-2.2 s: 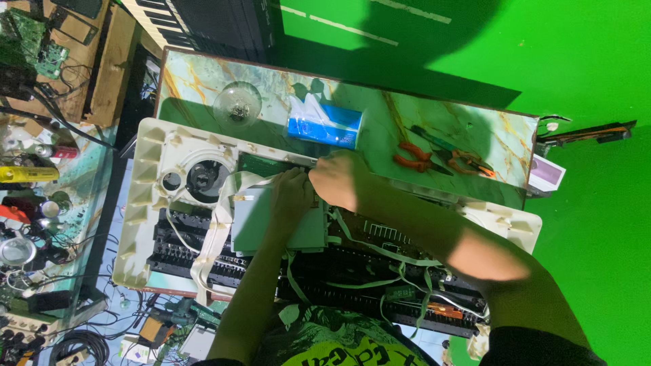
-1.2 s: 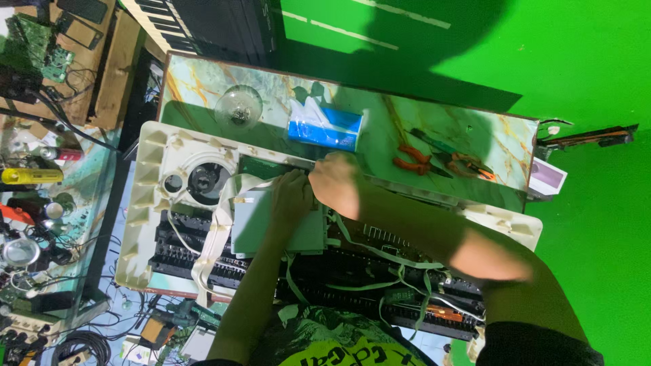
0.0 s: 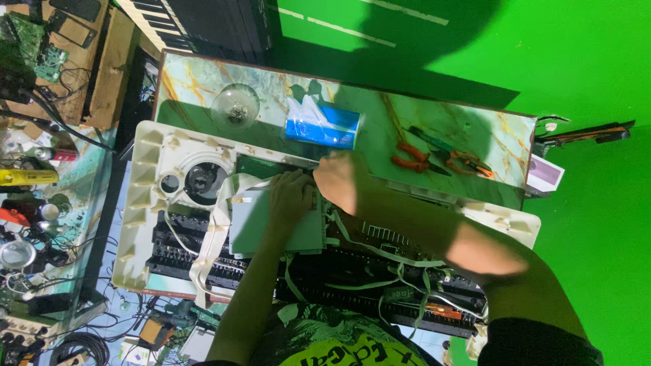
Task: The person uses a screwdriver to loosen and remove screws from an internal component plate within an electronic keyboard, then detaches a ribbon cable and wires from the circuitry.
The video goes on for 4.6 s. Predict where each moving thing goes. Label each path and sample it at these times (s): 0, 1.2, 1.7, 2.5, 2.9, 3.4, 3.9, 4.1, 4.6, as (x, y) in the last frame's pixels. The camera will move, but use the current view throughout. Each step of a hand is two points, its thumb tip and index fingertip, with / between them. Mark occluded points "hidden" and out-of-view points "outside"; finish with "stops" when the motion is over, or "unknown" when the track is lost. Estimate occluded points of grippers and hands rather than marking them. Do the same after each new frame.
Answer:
left hand: (308, 185)/(309, 183) (317, 188)/(320, 181) (315, 189)/(321, 178) (315, 190)/(318, 179) (315, 189)/(317, 180) (315, 187)/(320, 177) (320, 184)/(323, 173) (315, 183)/(316, 175) (313, 177)/(317, 166)
right hand: (331, 179)/(335, 184) (288, 180)/(290, 154) (318, 193)/(310, 164) (305, 167)/(305, 152) (305, 169)/(314, 150) (321, 185)/(312, 151) (316, 168)/(319, 146) (314, 170)/(319, 151) (310, 160)/(317, 145)

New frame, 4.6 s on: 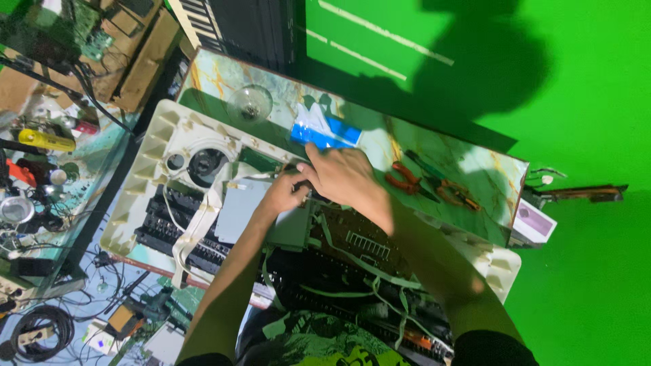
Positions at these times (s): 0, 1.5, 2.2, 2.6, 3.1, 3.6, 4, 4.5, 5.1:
left hand: (308, 188)/(314, 179) (314, 187)/(309, 167) (316, 186)/(313, 169) (318, 188)/(315, 168) (318, 187)/(315, 163) (318, 175)/(318, 162) (320, 178)/(320, 169) (322, 181)/(323, 170) (321, 177)/(322, 164)
right hand: (304, 166)/(314, 155) (307, 173)/(311, 155) (309, 177)/(306, 158) (308, 168)/(305, 140) (303, 173)/(300, 146) (306, 172)/(302, 150) (305, 175)/(304, 151) (302, 177)/(304, 155) (307, 168)/(301, 147)

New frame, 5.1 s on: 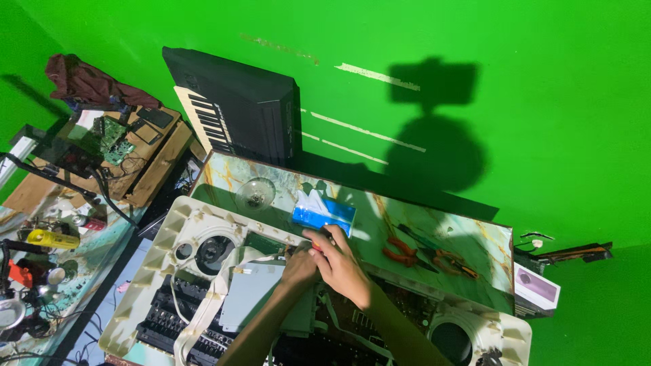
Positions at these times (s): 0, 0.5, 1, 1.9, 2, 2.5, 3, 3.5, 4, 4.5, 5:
red and yellow screwdriver: (316, 246) (327, 260) (330, 301) (309, 297) (307, 303) (290, 301) (305, 312) stops
small black plastic part: hidden hidden (267, 289) (274, 344) (273, 344) (242, 351) (206, 339) (220, 288) (240, 202) hidden hidden
left hand: (324, 259)/(325, 246) (323, 261)/(314, 245) (278, 290)/(269, 284) (286, 337)/(284, 329) (286, 337)/(283, 328) (258, 342)/(258, 334) (223, 333)/(227, 332) (237, 283)/(242, 280) (252, 200)/(252, 195) (266, 199)/(264, 192) (265, 183)/(268, 185)
right hand: (313, 252)/(307, 233) (332, 268)/(339, 253) (347, 320)/(367, 314) (315, 343)/(319, 318) (310, 349)/(314, 326) (268, 365)/(265, 349) (216, 352)/(217, 342) (258, 281)/(261, 276) (283, 204)/(287, 199) (286, 193)/(290, 193) (287, 188)/(293, 187)

